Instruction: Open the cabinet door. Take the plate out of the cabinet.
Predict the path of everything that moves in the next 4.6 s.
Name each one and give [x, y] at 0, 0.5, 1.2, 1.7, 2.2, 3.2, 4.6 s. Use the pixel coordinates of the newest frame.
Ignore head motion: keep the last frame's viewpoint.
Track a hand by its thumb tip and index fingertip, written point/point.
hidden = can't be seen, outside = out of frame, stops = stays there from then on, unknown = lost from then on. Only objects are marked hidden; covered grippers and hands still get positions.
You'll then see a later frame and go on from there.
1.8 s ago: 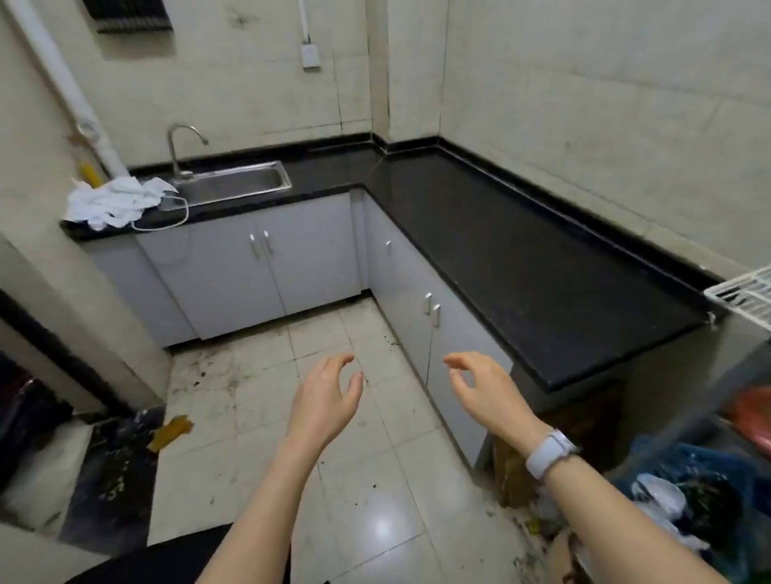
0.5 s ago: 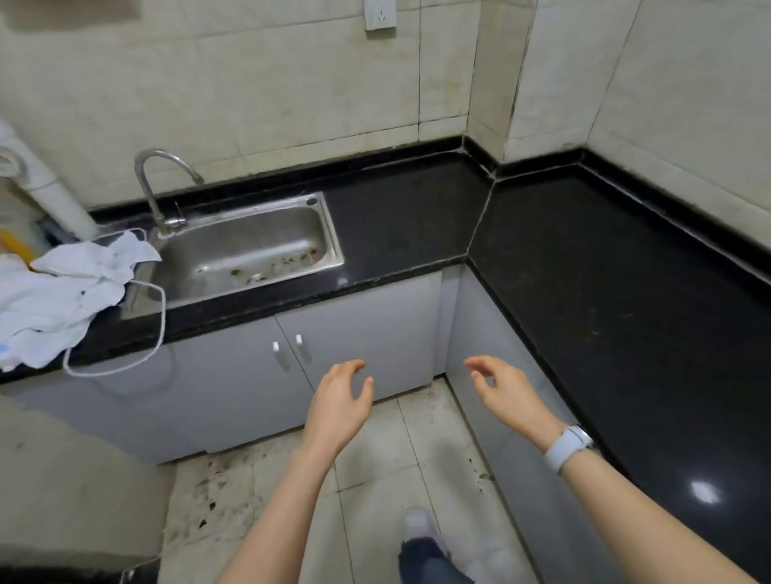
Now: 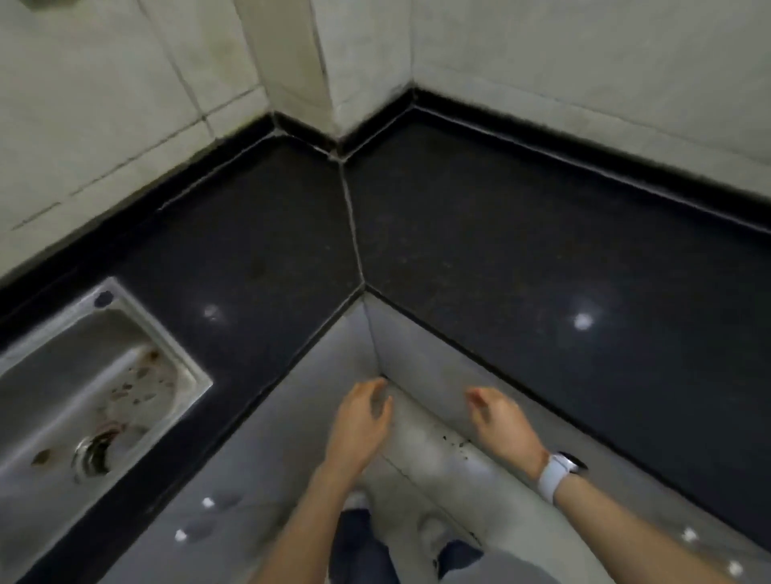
gray cabinet door: [428, 371] [428, 371] [431, 349] [421, 373] [354, 417] [330, 390] [330, 390]
white plate with red patterned rim: hidden hidden hidden hidden [414, 444] [414, 444] [457, 383]
left hand: [391, 398]/[386, 380] [450, 400]/[453, 385] [490, 405]/[485, 395] [463, 430]/[461, 426] [338, 487]/[340, 455] [386, 442]/[390, 429] [441, 378]/[447, 363]
right hand: [475, 411]/[467, 394] [515, 444]/[533, 440] [512, 432]/[521, 409] [489, 436]/[507, 422] [358, 481]/[351, 466] [425, 437]/[422, 423] [475, 369]/[473, 362]

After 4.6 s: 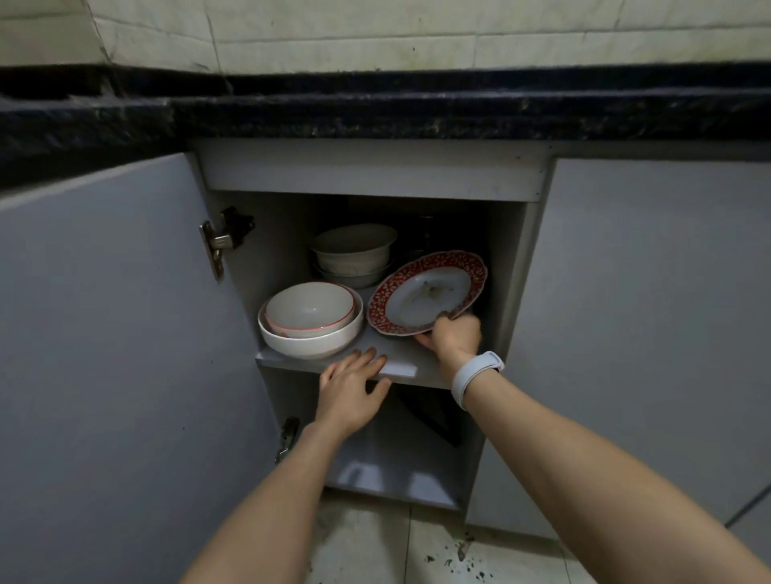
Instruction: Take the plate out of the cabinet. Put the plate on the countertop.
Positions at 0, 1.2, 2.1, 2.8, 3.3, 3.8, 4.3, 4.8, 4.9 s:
white plate with red patterned rim: [428, 293] outside hidden hidden outside outside outside outside outside
left hand: [388, 374]/[386, 351] [467, 482]/[428, 430] unknown
right hand: [434, 320]/[426, 311] outside/[763, 535] unknown

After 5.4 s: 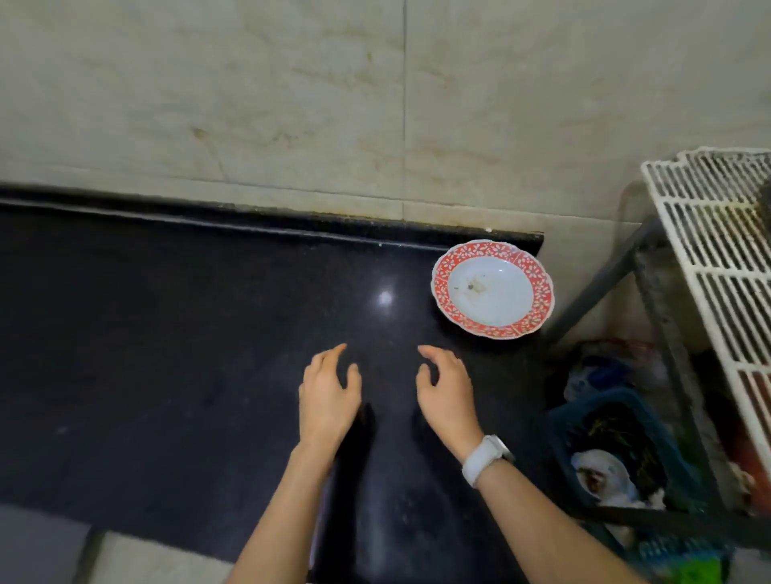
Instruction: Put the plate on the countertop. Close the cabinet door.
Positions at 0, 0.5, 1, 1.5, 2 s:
left hand: [349, 368]/[340, 347] outside outside outside outside
right hand: [420, 370]/[415, 349] outside outside outside outside

